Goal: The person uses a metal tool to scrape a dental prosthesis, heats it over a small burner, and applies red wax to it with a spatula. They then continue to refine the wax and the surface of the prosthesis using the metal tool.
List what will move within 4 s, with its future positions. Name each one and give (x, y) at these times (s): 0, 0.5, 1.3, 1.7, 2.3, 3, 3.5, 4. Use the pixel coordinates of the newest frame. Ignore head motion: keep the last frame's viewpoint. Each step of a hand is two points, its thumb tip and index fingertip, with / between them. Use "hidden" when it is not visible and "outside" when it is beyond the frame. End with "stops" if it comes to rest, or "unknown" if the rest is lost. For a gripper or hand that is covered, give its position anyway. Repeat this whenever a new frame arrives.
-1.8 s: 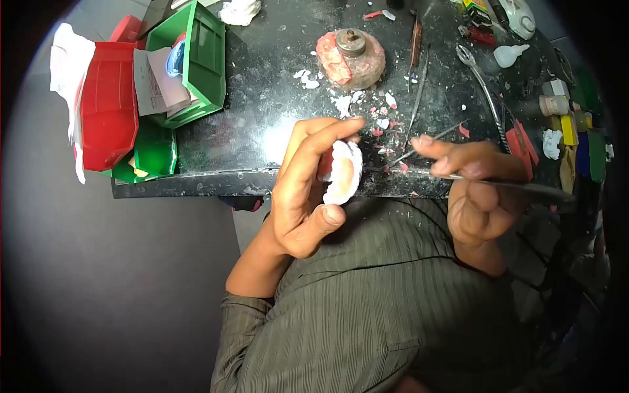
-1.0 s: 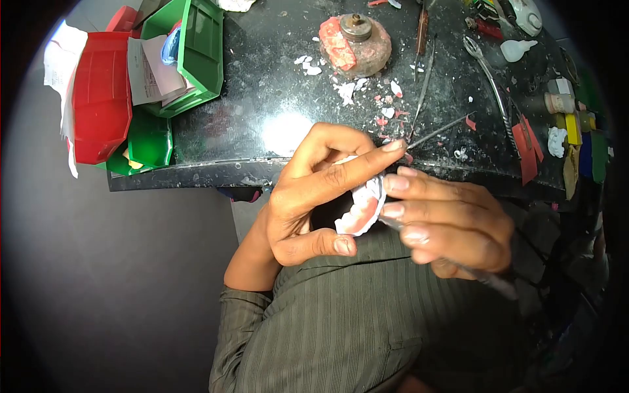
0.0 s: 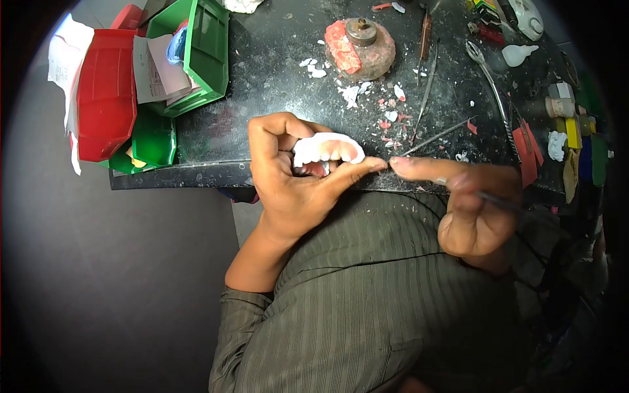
white dental cast with pink wax denture: (327, 153) (312, 118) (250, 19) outside (273, 15) stops
flat metal wax carving tool: (482, 196) (520, 125) hidden hidden hidden hidden hidden hidden
round glass spirit burner: (360, 49) (360, 49) (360, 49) (366, 51) (375, 53) (374, 51) (385, 42) (377, 50)
left hand: (374, 163)/(310, 133) (293, 133)/(296, 80) (258, 51)/(242, 2) (255, 21)/outside (272, 45)/(250, 2) (275, 49)/(252, 6) (270, 44)/(250, 4) (271, 43)/(256, 6)
right hand: (470, 200)/(447, 175) (498, 122)/(484, 138) (399, 83)/(407, 30) (374, 82)/(385, 26) (376, 98)/(403, 37) (373, 97)/(402, 38) (382, 87)/(408, 29) (379, 94)/(404, 37)

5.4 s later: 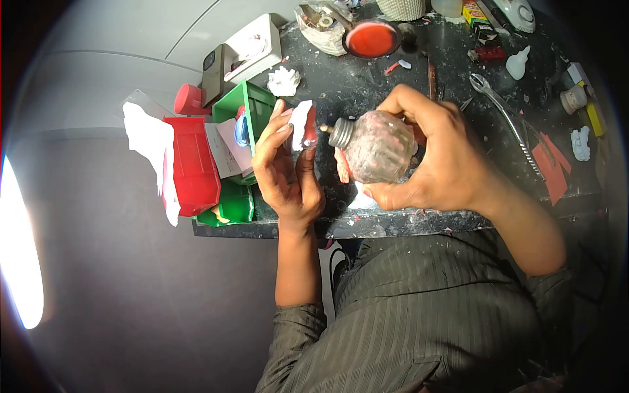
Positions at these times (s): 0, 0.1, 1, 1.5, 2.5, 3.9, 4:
round glass spirit burner: (375, 147) (374, 150) (399, 106) (404, 111) (380, 142) stops
left hand: (315, 143)/(287, 127) (315, 143)/(287, 127) (299, 150)/(278, 123) (290, 152)/(273, 125) (300, 151)/(280, 125) (321, 151)/(290, 128) (322, 151)/(290, 127)
right hand: (380, 183)/(399, 131) (380, 185)/(397, 133) (400, 146)/(408, 93) (404, 157)/(407, 94) (391, 175)/(395, 125) (387, 179)/(390, 132) (386, 176)/(391, 128)

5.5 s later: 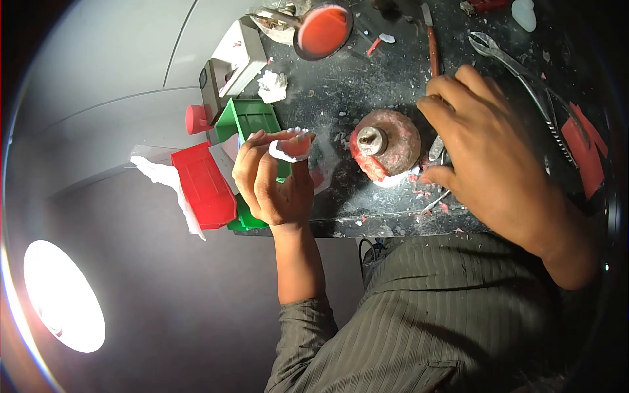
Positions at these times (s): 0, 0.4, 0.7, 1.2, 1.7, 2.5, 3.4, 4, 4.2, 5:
white dental cast with pink wax denture: (292, 145) (320, 137) (325, 137) (301, 184) (297, 246) (293, 186) (295, 189) (288, 196) (290, 199) (286, 183)
left hand: (311, 135)/(274, 144) (324, 125)/(302, 135) (328, 126)/(311, 131) (342, 190)/(288, 178) (349, 279)/(281, 241) (337, 215)/(282, 174) (299, 226)/(290, 167) (279, 238)/(281, 174) (282, 241)/(287, 178) (268, 208)/(276, 164)
right hand: (447, 169)/(431, 111) (443, 159)/(434, 104) (440, 163)/(433, 106) (444, 163)/(434, 102) (450, 152)/(439, 94) (463, 145)/(452, 81) stops

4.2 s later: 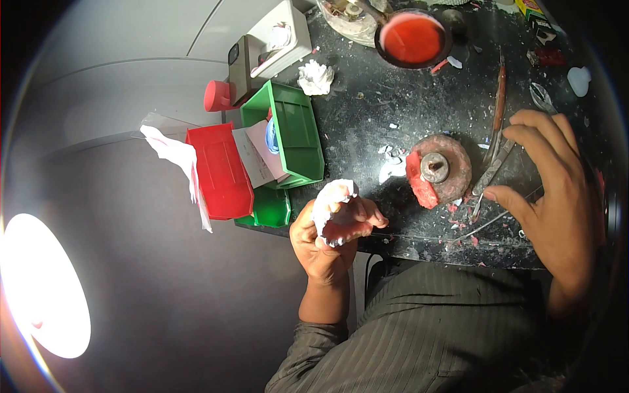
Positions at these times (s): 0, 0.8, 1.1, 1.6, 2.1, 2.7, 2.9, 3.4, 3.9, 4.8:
white dental cast with pink wax denture: (341, 213) (332, 192) (323, 195) (354, 184) (371, 184) (396, 179) (401, 177) (350, 254) (340, 305) (338, 253)
left hand: (327, 260)/(338, 187) (310, 218)/(321, 168) (296, 218)/(321, 175) (360, 214)/(331, 168) (362, 203)/(367, 172) (372, 197)/(392, 172) (372, 194)/(394, 170) (347, 290)/(326, 231) (332, 325)/(342, 283) (341, 278)/(323, 237)
right hand: (510, 192)/(519, 137) (512, 192)/(519, 136) (511, 193)/(521, 138) (515, 200)/(528, 141) (514, 204)/(533, 147) (514, 204)/(535, 145) (518, 204)/(536, 144) (512, 203)/(526, 147) (516, 194)/(524, 140) (518, 193)/(524, 138)

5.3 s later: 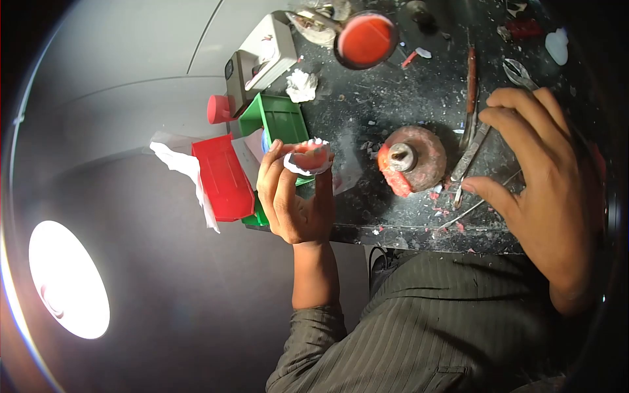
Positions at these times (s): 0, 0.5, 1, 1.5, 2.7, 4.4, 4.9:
white dental cast with pink wax denture: (309, 158) (343, 154) (296, 194) (304, 275) (302, 280) (278, 274) (291, 248)
left hand: (323, 154)/(291, 156) (351, 148)/(325, 153) (333, 206)/(281, 189) (342, 307)/(288, 270) (343, 286)/(279, 276) (284, 307)/(275, 257) (273, 266)/(291, 229)
right hand: (494, 183)/(499, 119) (488, 190)/(496, 120) (496, 185)/(502, 118) (485, 168)/(488, 117) (484, 160)/(487, 111) stops

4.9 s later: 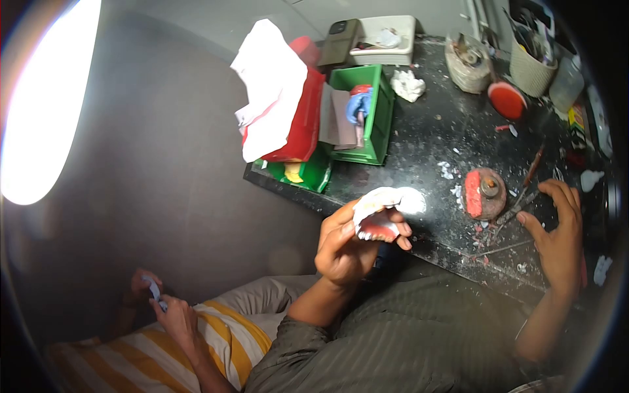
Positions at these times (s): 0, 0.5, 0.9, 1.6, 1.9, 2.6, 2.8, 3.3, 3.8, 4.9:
white dental cast with pink wax denture: (378, 213) (389, 182) (394, 177) (402, 199) (413, 224) (408, 273) (411, 277) (419, 287) (421, 286) (424, 279)
flat metal wax carving tool: (517, 208) (517, 208) (517, 208) (517, 208) (517, 208) (527, 222) (564, 239) (571, 291) (505, 348) (476, 340)
left hand: (346, 224)/(385, 195) (364, 173)/(386, 164) (380, 182)/(388, 159) (386, 198)/(409, 171) (399, 233)/(424, 182) (382, 279)/(435, 244) (406, 304)/(436, 243) (431, 321)/(422, 240) (430, 320)/(428, 235) (430, 322)/(443, 229)
right hand: (532, 219)/(546, 190) (532, 217)/(543, 191) (532, 214)/(544, 189) (551, 247)/(560, 231) (542, 221)/(546, 200) (542, 228)/(546, 224) (561, 231)/(564, 229) (571, 300)/(574, 277) (480, 344)/(495, 319) (443, 321)/(450, 297)

